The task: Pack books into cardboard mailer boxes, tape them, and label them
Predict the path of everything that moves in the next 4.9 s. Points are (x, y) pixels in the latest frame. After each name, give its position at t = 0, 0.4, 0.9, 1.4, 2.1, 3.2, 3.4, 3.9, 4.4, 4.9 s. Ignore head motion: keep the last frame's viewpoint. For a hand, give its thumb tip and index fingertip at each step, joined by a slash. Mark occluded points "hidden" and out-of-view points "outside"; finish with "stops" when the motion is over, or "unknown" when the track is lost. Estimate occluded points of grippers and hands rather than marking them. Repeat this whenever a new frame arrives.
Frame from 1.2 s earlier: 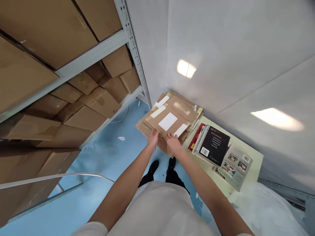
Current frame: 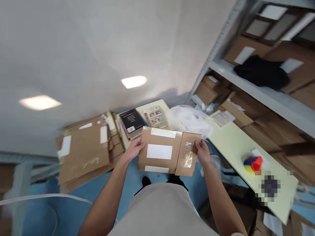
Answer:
small cardboard box with white labels: (169, 151) (246, 147) (281, 136) (267, 122) (265, 130) (261, 129) (261, 130) (258, 131) (256, 133) (256, 134)
left hand: (148, 143)/(149, 139) (217, 128)/(211, 127) (247, 121)/(240, 119) (242, 118)/(237, 117) (236, 124)/(237, 122) (244, 132)/(243, 124) (241, 132)/(243, 127) (241, 129)/(239, 116) (240, 129)/(243, 125) (240, 135)/(248, 132)
right hand: (196, 141)/(196, 140) (260, 158)/(257, 159) (287, 159)/(285, 158) (270, 144)/(273, 141) (266, 148)/(267, 148) (265, 144)/(272, 134) (265, 147)/(272, 138) (264, 145)/(278, 141) (258, 147)/(265, 144) (262, 157)/(258, 158)

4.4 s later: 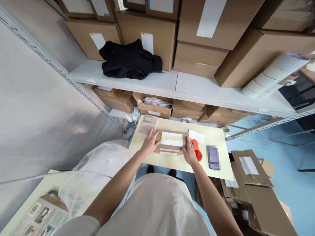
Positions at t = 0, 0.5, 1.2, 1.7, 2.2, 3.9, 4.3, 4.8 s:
small cardboard box with white labels: (171, 141) (172, 140) (170, 147) (169, 149) (168, 150) hidden (171, 149) (172, 147)
blue and orange tape dispenser: (196, 150) (194, 148) (190, 139) (180, 144) (182, 145) (176, 145) (177, 145) (198, 148)
left hand: (160, 143)/(160, 133) (164, 148)/(168, 138) (163, 154)/(168, 145) (163, 157)/(168, 148) (172, 139)/(173, 141) unknown
right hand: (183, 147)/(187, 137) (193, 150)/(193, 149) (200, 136)/(201, 144) (182, 138)/(189, 145) (185, 139)/(192, 146) (180, 142)/(186, 149) (179, 141)/(184, 148) (201, 146)/(205, 151)

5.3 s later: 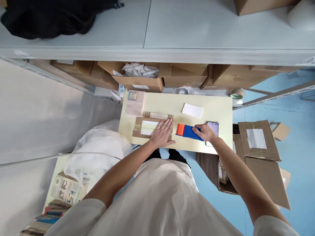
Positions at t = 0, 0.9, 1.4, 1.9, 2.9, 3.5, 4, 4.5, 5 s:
small cardboard box with white labels: (152, 128) (151, 129) (152, 130) (153, 133) (153, 133) (154, 131) (157, 123) (157, 122) (159, 124)
blue and orange tape dispenser: (190, 132) (190, 130) (181, 141) stops
left hand: (176, 142)/(174, 123) (157, 129)/(156, 116) (131, 134)/(137, 124) (134, 118)/(145, 121) (132, 124)/(132, 121) (143, 143)/(139, 123) (148, 136)/(140, 119) (143, 135)/(138, 120) (134, 111)/(127, 107)
right hand: (191, 129)/(196, 135) (189, 132)/(192, 133) (169, 142)/(175, 129) unknown

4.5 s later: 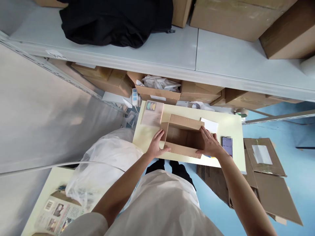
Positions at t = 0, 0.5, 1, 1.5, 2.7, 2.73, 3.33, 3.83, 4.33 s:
pink plastic-wrapped book: (153, 113) (153, 113) (147, 111) (193, 140) (196, 146) (197, 148) (198, 151) stops
left hand: (169, 148)/(165, 132) (151, 121)/(144, 116) (139, 119)/(138, 116) (176, 132)/(182, 129) (189, 136)/(185, 132) (188, 135)/(184, 131) (163, 133)/(163, 128) (172, 157)/(172, 134) (170, 137)/(169, 130)

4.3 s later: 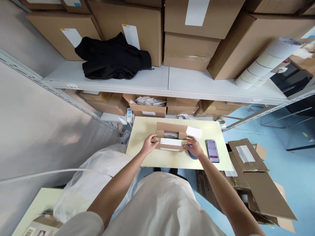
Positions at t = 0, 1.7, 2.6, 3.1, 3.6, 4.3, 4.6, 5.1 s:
small cardboard box with white labels: (171, 138) (171, 141) (167, 144) (167, 144) (168, 143) (171, 142) stops
blue and orange tape dispenser: (192, 152) hidden (177, 139) (176, 140) (175, 139) (200, 141) (195, 140) (206, 145)
left hand: (158, 142)/(157, 136) (169, 151)/(169, 138) (168, 133)/(170, 136) (150, 138)/(151, 142) unknown

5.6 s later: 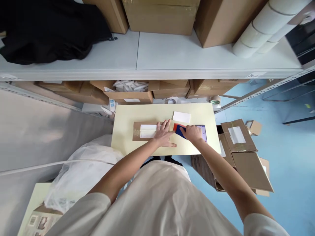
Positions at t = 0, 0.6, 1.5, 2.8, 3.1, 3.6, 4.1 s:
blue and orange tape dispenser: (182, 130) (184, 133) (180, 135) (187, 136) (185, 142) (175, 150) (172, 151)
left hand: (176, 146)/(175, 131) (136, 134)/(136, 127) (137, 130)/(136, 127) (185, 127)/(181, 128) (173, 128)/(169, 128) (164, 132)/(162, 131) (159, 137)/(158, 133)
right hand: (181, 130)/(186, 132) (182, 142)/(184, 134) (161, 127)/(163, 129) (191, 139)/(189, 143) (187, 140)/(182, 147) (176, 148)/(172, 154) (174, 148)/(169, 152)

